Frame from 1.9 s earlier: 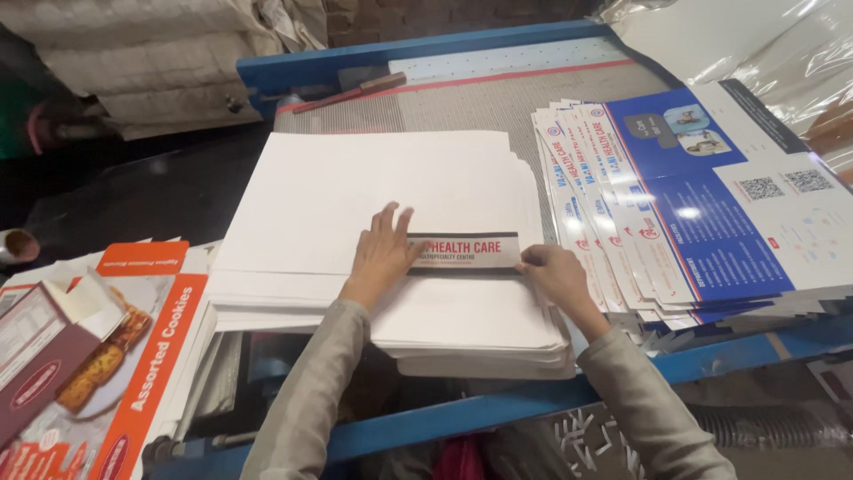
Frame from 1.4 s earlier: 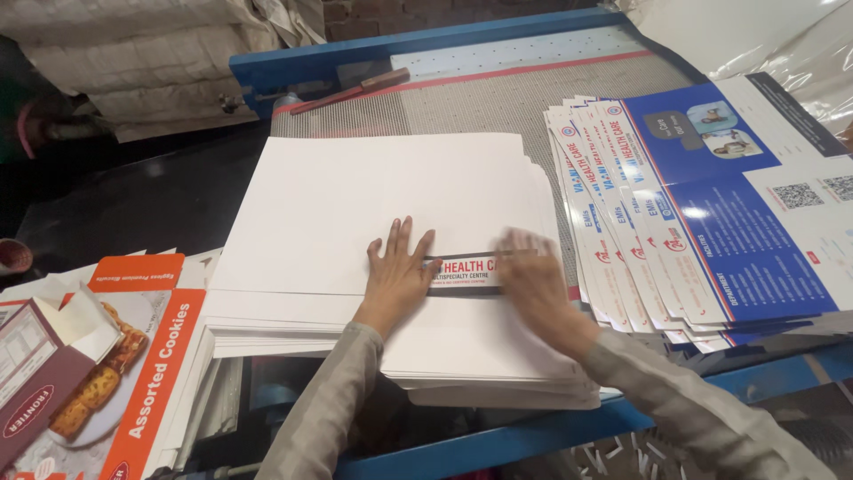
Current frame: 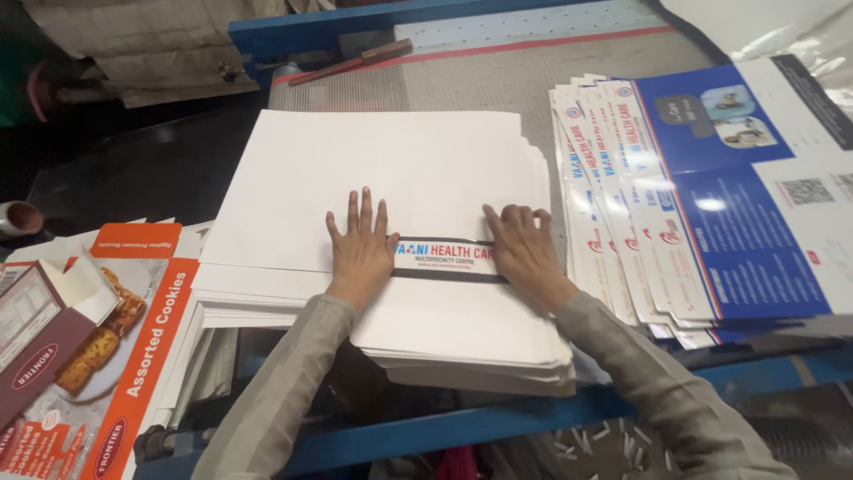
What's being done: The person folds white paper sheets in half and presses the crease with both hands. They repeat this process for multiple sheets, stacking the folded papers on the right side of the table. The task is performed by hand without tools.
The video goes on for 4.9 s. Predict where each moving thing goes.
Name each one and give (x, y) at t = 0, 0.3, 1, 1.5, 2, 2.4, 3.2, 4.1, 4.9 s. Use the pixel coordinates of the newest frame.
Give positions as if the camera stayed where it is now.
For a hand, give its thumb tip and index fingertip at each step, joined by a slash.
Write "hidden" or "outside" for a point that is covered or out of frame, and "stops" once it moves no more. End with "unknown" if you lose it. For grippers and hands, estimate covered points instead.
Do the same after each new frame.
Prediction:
white folder sheet with blue printed side: (377, 195) (380, 221) (383, 226) (371, 259) (384, 280) (553, 142) (757, 188) stops
white folder sheet with blue printed side: hidden hidden hidden hidden hidden (388, 360) (388, 360) (308, 382) (316, 337)
left hand: (398, 237)/(385, 203) (464, 278)/(454, 238) (387, 248)/(370, 215) (484, 391)/(478, 372) (338, 351)/(345, 324) (409, 329)/(339, 237) (438, 382)/(416, 297) (507, 335)/(486, 302) (505, 309)/(508, 297)
right hand: (502, 241)/(495, 209) (472, 297)/(479, 284) (471, 370)/(483, 321) (504, 380)/(502, 375) (627, 393)/(606, 378) outside (796, 290)/(834, 251) (533, 284)/(524, 278) (515, 299)/(514, 288)

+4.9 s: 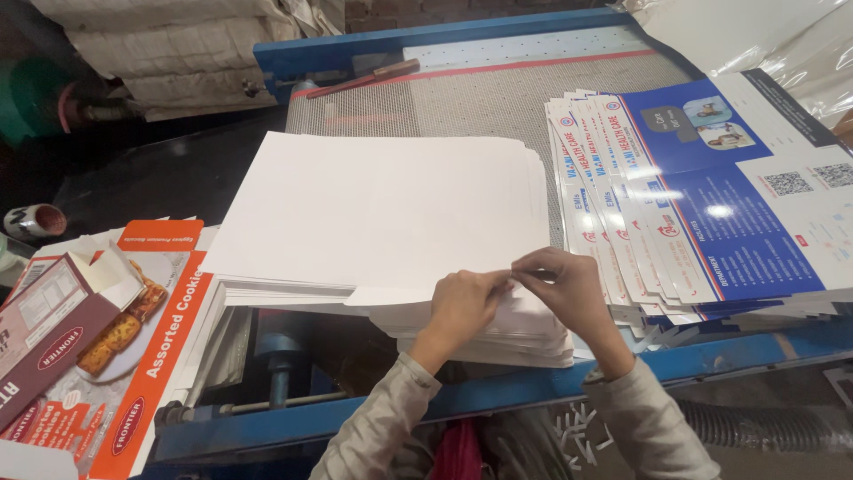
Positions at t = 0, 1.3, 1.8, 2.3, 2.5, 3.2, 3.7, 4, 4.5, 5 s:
white folder sheet with blue printed side: (377, 213) (372, 208) (364, 209) (347, 223) (342, 226) (385, 197) (386, 157) (400, 140) (403, 133) (382, 176)
left hand: (508, 287)/(511, 277) (492, 290)/(492, 282) (485, 295)/(495, 283) (483, 282)/(483, 277) (487, 277)/(485, 272) (465, 247)/(450, 201) (463, 233)/(454, 199) (463, 249)/(456, 204) (463, 238)/(454, 201) (443, 239)/(432, 209)
right hand: (517, 274)/(516, 264) (502, 289)/(501, 272) (494, 288)/(502, 284) (683, 343)/(697, 339) (629, 343)/(634, 326) (524, 259)/(528, 255) (528, 258)/(532, 257) (440, 295)/(421, 243) (485, 192)/(476, 171) (456, 233)/(462, 198)

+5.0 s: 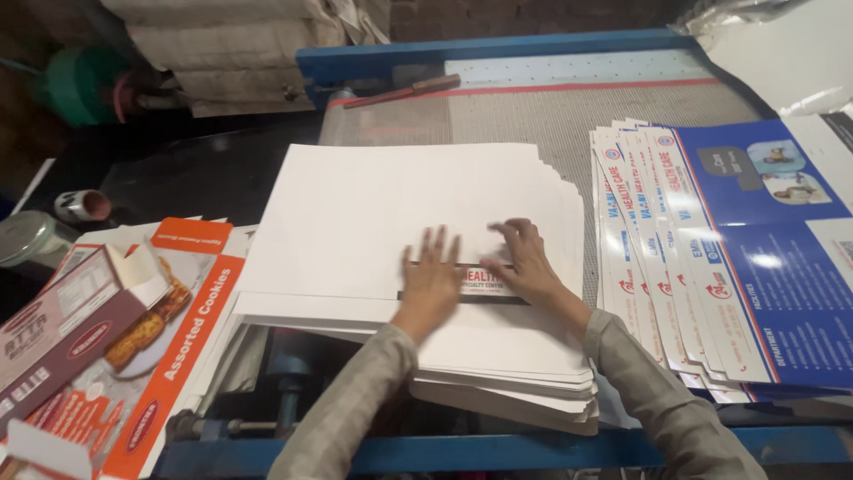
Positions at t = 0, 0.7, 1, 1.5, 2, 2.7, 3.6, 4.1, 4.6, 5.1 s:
white folder sheet with blue printed side: (407, 223) (392, 243) (382, 287) (381, 288) (392, 294) (400, 315) (511, 140) (682, 195) (844, 246) (844, 246)
white folder sheet with blue printed side: hidden hidden hidden hidden hidden hidden (435, 300) (435, 300) (435, 300) (414, 315)
left hand: (466, 267)/(457, 233) (506, 322)/(491, 315) (512, 349)/(501, 346) (504, 367)/(494, 363) (500, 379)/(496, 383) (448, 384)/(452, 370) (387, 338)/(347, 312) (446, 398)/(428, 311) (494, 400)/(479, 312) (495, 427)/(468, 338)
right hand: (481, 265)/(490, 226) (519, 323)/(516, 310) (530, 331)/(522, 332) (516, 361)/(517, 355) (518, 379)/(523, 381) (500, 444)/(503, 393) outside/(852, 266) unknown

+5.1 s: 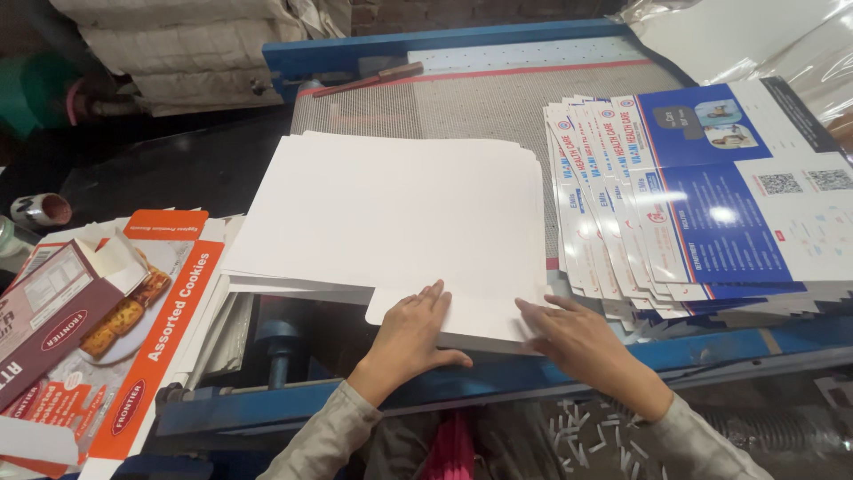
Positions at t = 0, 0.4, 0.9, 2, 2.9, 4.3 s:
white folder sheet with blue printed side: (393, 220) (373, 232) (371, 231) (408, 211) (394, 200) (392, 160)
left hand: (471, 364)/(443, 290) (511, 313)/(492, 303) (495, 297)/(499, 287) (489, 317)/(498, 308) (480, 299)/(479, 294) (464, 242)/(476, 219)
right hand: (524, 343)/(520, 299) (527, 282)/(519, 277) (522, 293)/(521, 281) (511, 313)/(510, 295) (628, 356)/(638, 343) (519, 247)/(518, 230)

